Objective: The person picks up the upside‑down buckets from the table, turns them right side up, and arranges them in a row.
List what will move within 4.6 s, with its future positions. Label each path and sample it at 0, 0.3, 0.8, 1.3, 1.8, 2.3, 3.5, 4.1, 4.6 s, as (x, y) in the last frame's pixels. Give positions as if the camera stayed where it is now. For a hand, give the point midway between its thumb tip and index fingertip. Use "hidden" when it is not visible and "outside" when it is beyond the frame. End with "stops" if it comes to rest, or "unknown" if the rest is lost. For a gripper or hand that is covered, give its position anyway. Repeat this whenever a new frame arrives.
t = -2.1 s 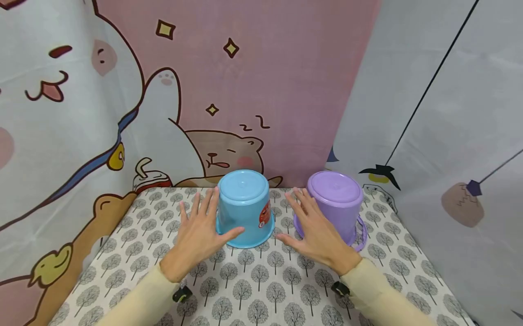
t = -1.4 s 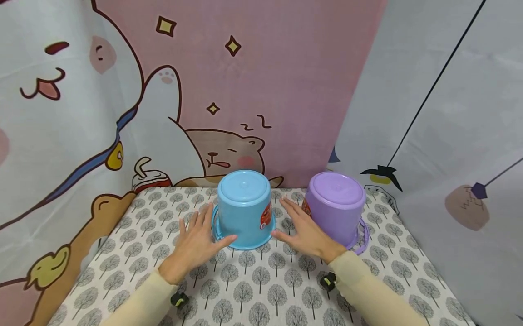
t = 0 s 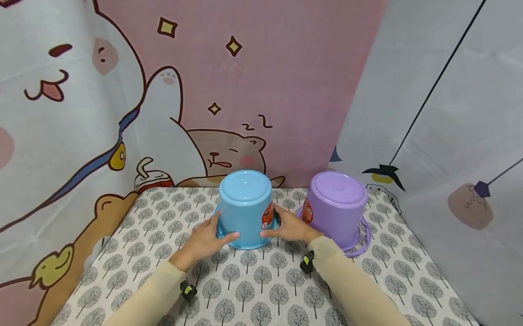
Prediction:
light blue plastic bucket: (246, 209) (245, 209) (244, 206) (245, 202) (244, 199) (243, 188) (250, 186) stops
left hand: (234, 221) (234, 219) (229, 215) (228, 210) (226, 210) (222, 213) (226, 215) (221, 211) (219, 214)
right hand: (267, 216) (268, 216) (269, 215) (274, 214) (275, 213) (281, 208) (292, 205) (293, 206) (292, 213)

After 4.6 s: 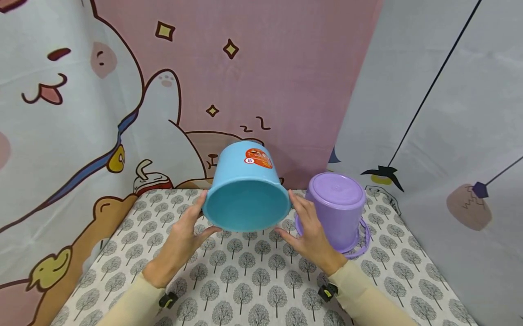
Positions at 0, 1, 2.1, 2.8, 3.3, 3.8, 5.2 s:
light blue plastic bucket: (247, 187) (240, 187) (235, 190) (220, 195) stops
left hand: (216, 215) (207, 200) (208, 186) (194, 187) (194, 189) (208, 192) (239, 214)
right hand: (290, 214) (284, 198) (271, 183) (254, 187) (263, 190) (277, 203) (297, 221)

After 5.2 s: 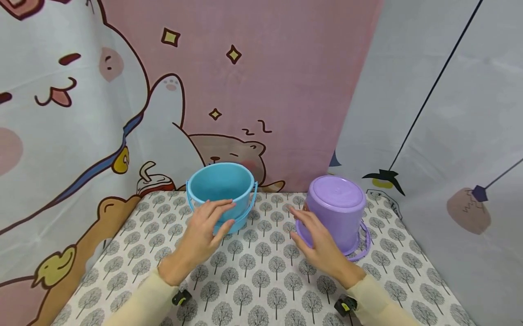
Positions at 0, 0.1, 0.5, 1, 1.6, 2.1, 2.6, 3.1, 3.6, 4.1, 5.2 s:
left hand: (240, 214) (243, 215) (256, 221) (273, 227) (283, 225) (288, 222) (296, 222) (305, 221) (309, 221) (312, 220) (313, 216)
right hand: (297, 222) (300, 224) (309, 229) (322, 235) (339, 240) (356, 241) (371, 237) (377, 240) (375, 242) (376, 234) (361, 234)

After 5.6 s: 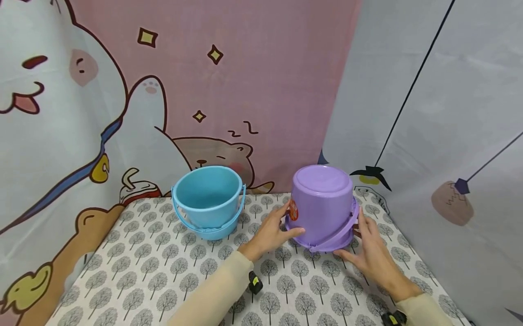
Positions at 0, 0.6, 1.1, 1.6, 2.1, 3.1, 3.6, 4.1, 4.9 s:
purple plastic bucket: (322, 207) (320, 203) (324, 208) (325, 206) (321, 211) (312, 201) (308, 200) (305, 202) (302, 204)
left hand: (303, 214) (300, 207) (303, 211) (299, 211) (293, 208) (283, 205) (284, 197) stops
right hand: (355, 231) (356, 226) (360, 219) (366, 218) (362, 223) (354, 214) (352, 203) (348, 198) (343, 199)

